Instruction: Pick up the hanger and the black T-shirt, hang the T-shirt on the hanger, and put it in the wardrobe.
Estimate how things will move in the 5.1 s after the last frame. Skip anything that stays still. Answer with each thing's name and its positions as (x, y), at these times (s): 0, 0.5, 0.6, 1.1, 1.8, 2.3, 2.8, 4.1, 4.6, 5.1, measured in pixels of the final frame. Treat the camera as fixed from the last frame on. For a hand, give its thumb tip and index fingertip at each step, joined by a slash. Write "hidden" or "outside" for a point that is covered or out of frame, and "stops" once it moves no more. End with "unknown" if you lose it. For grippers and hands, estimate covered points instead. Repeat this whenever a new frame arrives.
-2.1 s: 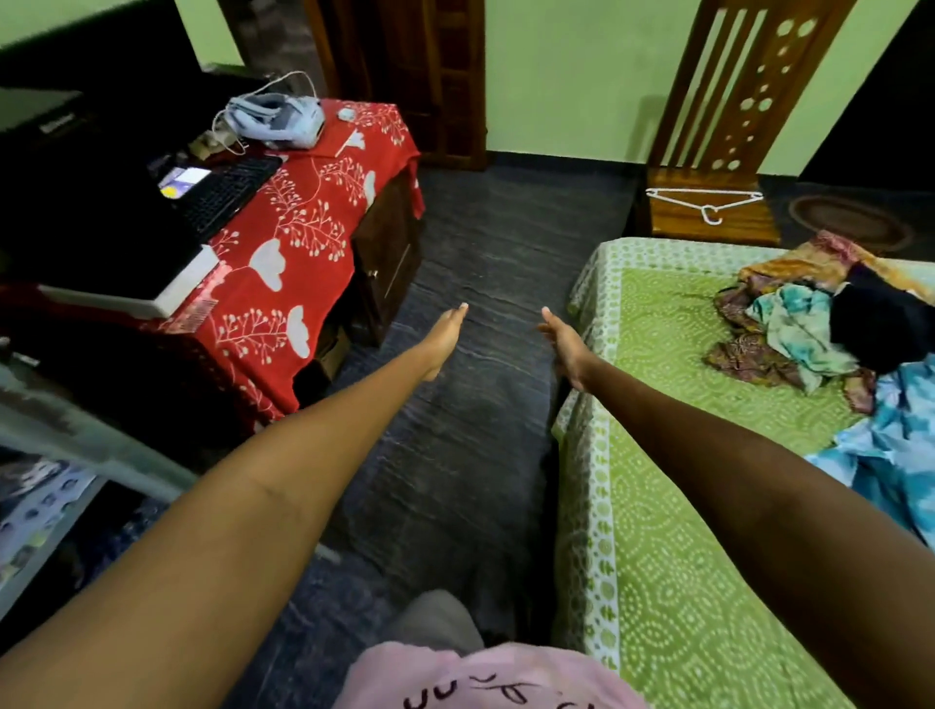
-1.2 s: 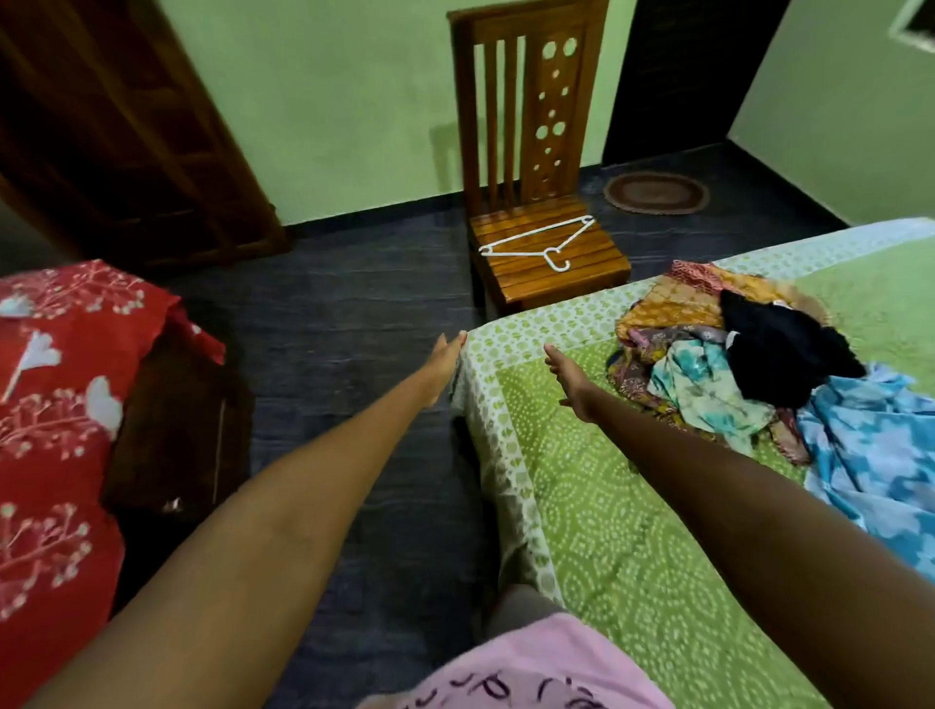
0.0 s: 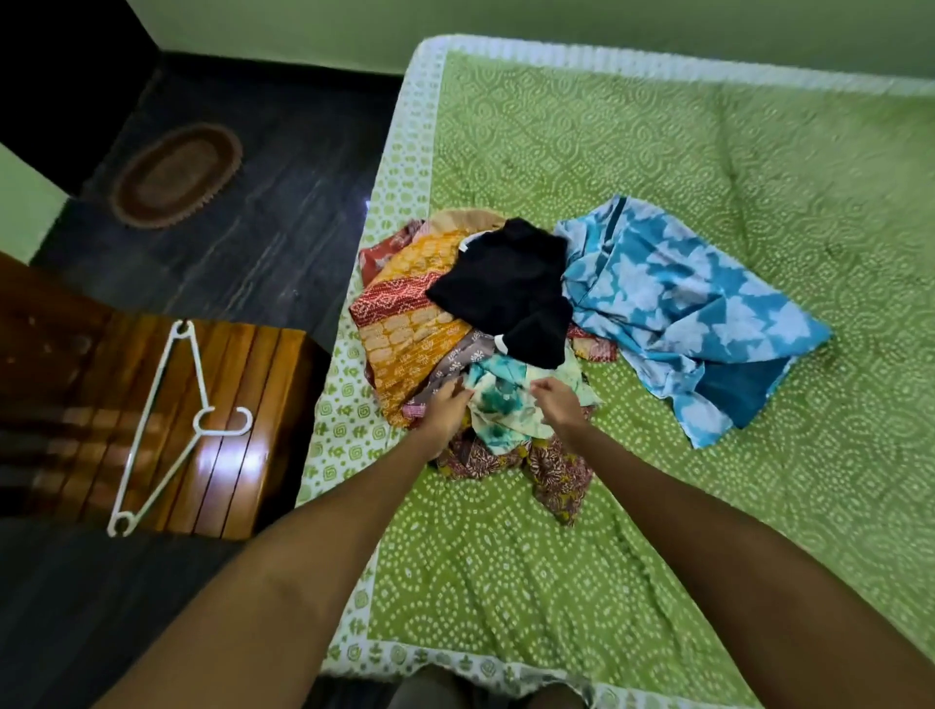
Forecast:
black San Francisco T-shirt: (510, 288) (507, 289) (510, 310) (533, 406) (489, 488) (510, 433) (516, 364) (518, 523) (506, 480) (504, 427)
left hand: (468, 389)/(454, 381) (472, 386)/(461, 373) (479, 389)/(461, 354) (530, 362)/(514, 384) (468, 496)/(489, 472) (410, 446)/(407, 423) (505, 483)/(450, 415) (419, 441)/(412, 460) (434, 373)/(409, 359) (314, 444)/(295, 434)
right hand: (536, 387)/(533, 384) (516, 343)/(518, 344) (495, 360)/(506, 375) (590, 316)/(538, 344) (518, 500)/(524, 473) (507, 422)/(508, 391) (514, 352)/(539, 337) (605, 471)/(604, 432) (560, 356)/(560, 341) (363, 438)/(361, 450)

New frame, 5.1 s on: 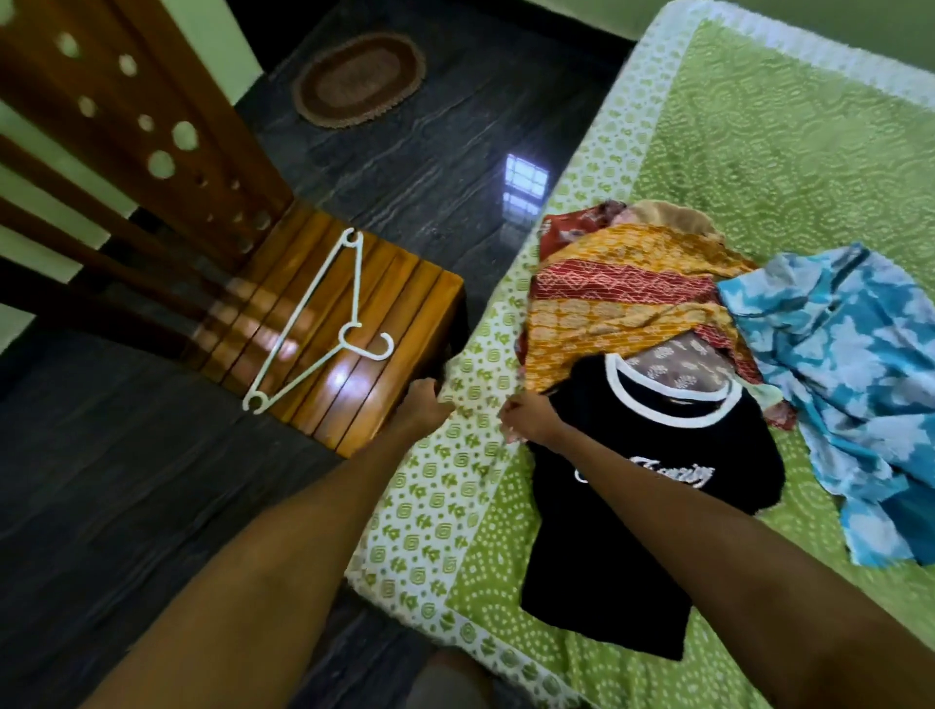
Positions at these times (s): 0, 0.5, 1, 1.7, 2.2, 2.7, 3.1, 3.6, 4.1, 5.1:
black San Francisco T-shirt: (650, 475) (650, 475) (650, 475) (650, 475) (627, 511) (625, 509) (627, 507) (632, 507) (636, 507) (627, 503)
white plastic hanger: (321, 326) (321, 326) (374, 366) (656, 450) (734, 483) (744, 482) (717, 455) (693, 422) (671, 427) (638, 398)
left hand: (461, 402)/(439, 383) (316, 376)/(306, 356) (396, 404)/(395, 399) (576, 400)/(573, 382) (619, 382)/(616, 370) (599, 381)/(598, 375) (589, 394)/(605, 378) (598, 408)/(610, 379) (660, 426)/(654, 393) (697, 413)/(684, 389)
right hand: (512, 416)/(507, 427) (373, 367)/(367, 374) (389, 355)/(381, 362) (686, 437)/(669, 438) (765, 475)/(750, 473) (780, 477)/(768, 478) (750, 441)/(738, 449) (701, 391)/(696, 405) (670, 408)/(667, 419) (728, 439)/(719, 432)

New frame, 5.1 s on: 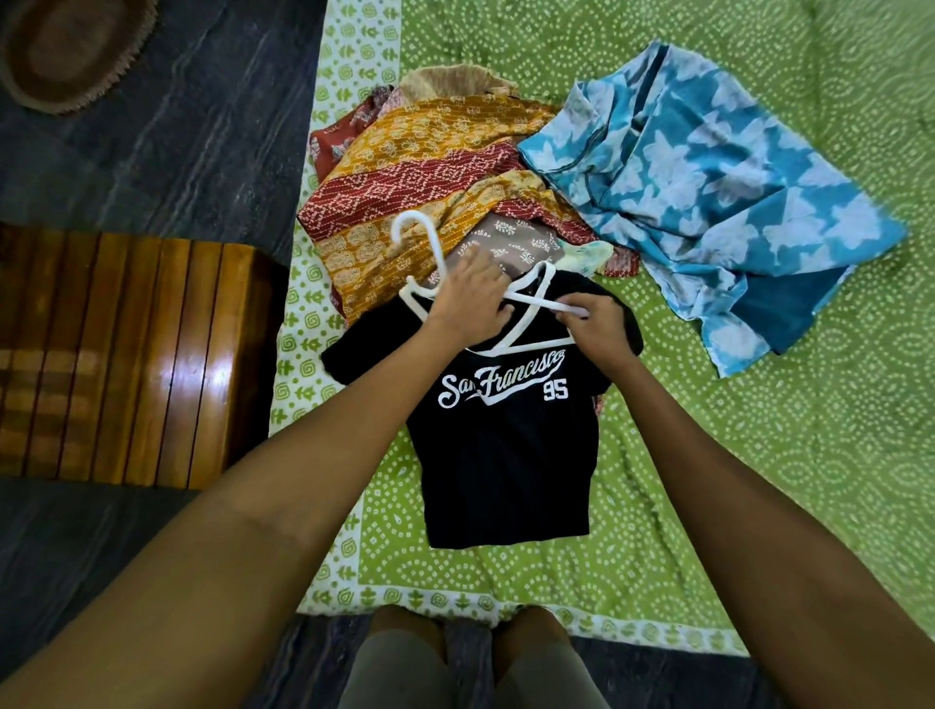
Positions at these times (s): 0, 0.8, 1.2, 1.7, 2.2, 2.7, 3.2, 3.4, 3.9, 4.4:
black San Francisco T-shirt: (504, 414) (508, 415) (508, 414) (503, 417) (499, 422) (511, 456) (607, 628) (619, 687) outside outside
white plastic hanger: (460, 310) (414, 304) (427, 322) (444, 311) (445, 314) (479, 346) (609, 420) (662, 469) (669, 483) (635, 304)
left hand: (516, 303)/(502, 280) (477, 267)/(472, 272) (507, 304)/(499, 301) (432, 323)/(425, 309) (419, 259)/(413, 253) (459, 267)/(442, 293) (654, 167)/(585, 279) unknown
right hand: (559, 317)/(549, 312) (554, 285)/(558, 289) (565, 266)/(564, 270) (568, 311)/(555, 291) (537, 321)/(533, 302) (595, 334)/(597, 332) (762, 398)/(771, 344) (855, 396)/(883, 379) (846, 417)/(832, 389) outside

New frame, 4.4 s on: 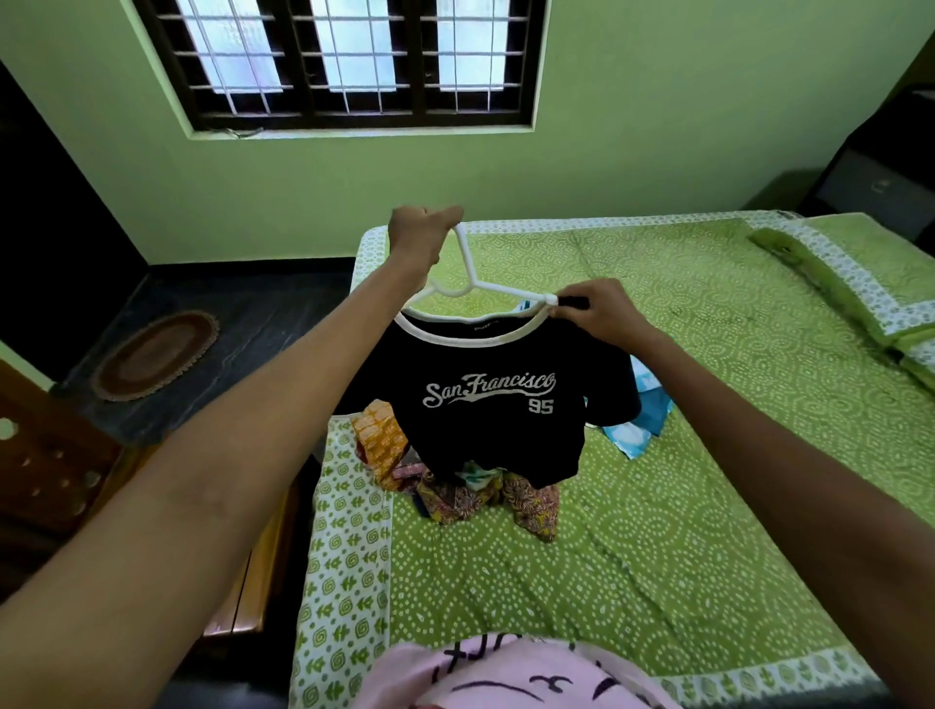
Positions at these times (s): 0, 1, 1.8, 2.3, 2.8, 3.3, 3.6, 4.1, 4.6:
black San Francisco T-shirt: (489, 398) (490, 353) (585, 356) (720, 430) outside outside outside outside outside
white plastic hanger: (472, 297) (525, 245) (630, 239) (810, 290) outside outside outside outside hidden
left hand: (457, 221)/(436, 225) (431, 252)/(441, 240) (524, 246)/(532, 238) (672, 271)/(670, 259) outside outside outside outside unknown
right hand: (551, 309)/(547, 301) (533, 227)/(532, 239) (750, 264)/(749, 239) outside outside outside outside outside unknown

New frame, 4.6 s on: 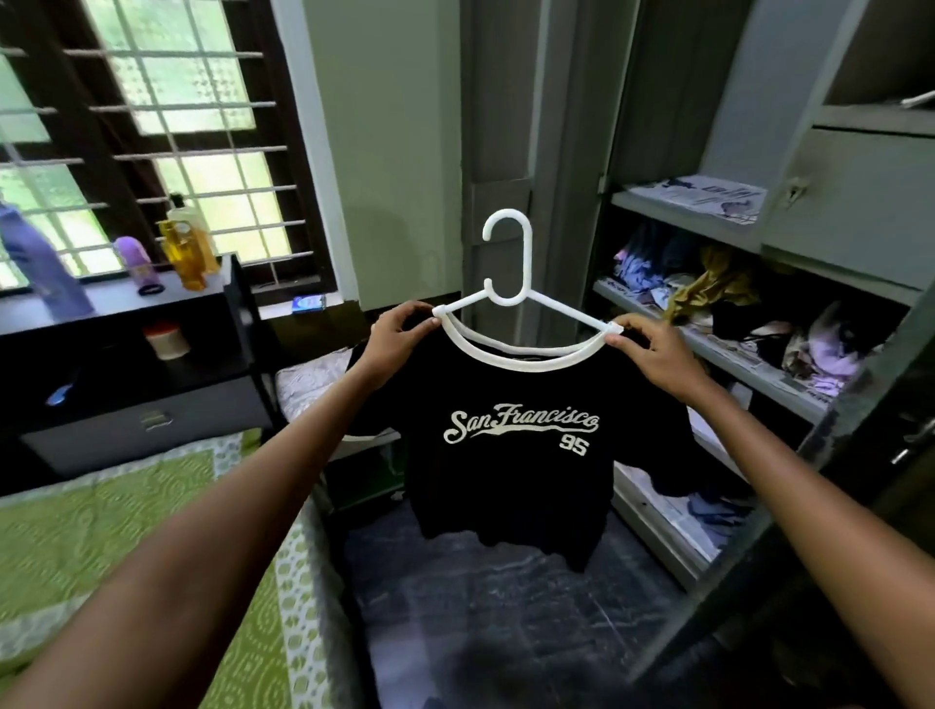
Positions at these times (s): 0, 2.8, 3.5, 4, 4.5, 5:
black San Francisco T-shirt: (519, 443) outside outside outside outside outside
white plastic hanger: (523, 311) outside outside outside outside outside
left hand: (441, 320)/(443, 313) outside outside outside outside outside
right hand: (611, 334)/(607, 330) outside outside outside outside outside

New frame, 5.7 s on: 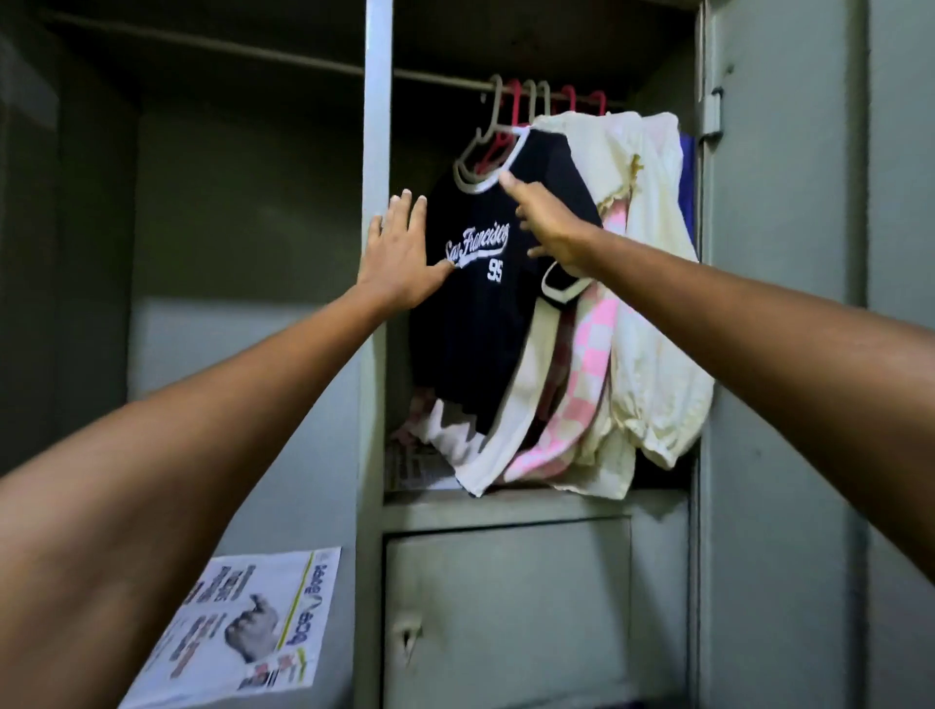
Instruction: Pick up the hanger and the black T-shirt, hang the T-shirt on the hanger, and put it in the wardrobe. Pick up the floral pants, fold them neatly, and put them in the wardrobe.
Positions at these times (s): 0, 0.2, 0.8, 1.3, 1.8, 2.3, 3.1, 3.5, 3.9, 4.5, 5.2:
left hand: (451, 256)/(415, 190) (468, 324)/(426, 267) outside unknown
right hand: (499, 170)/(510, 188) (527, 208)/(529, 239) outside unknown

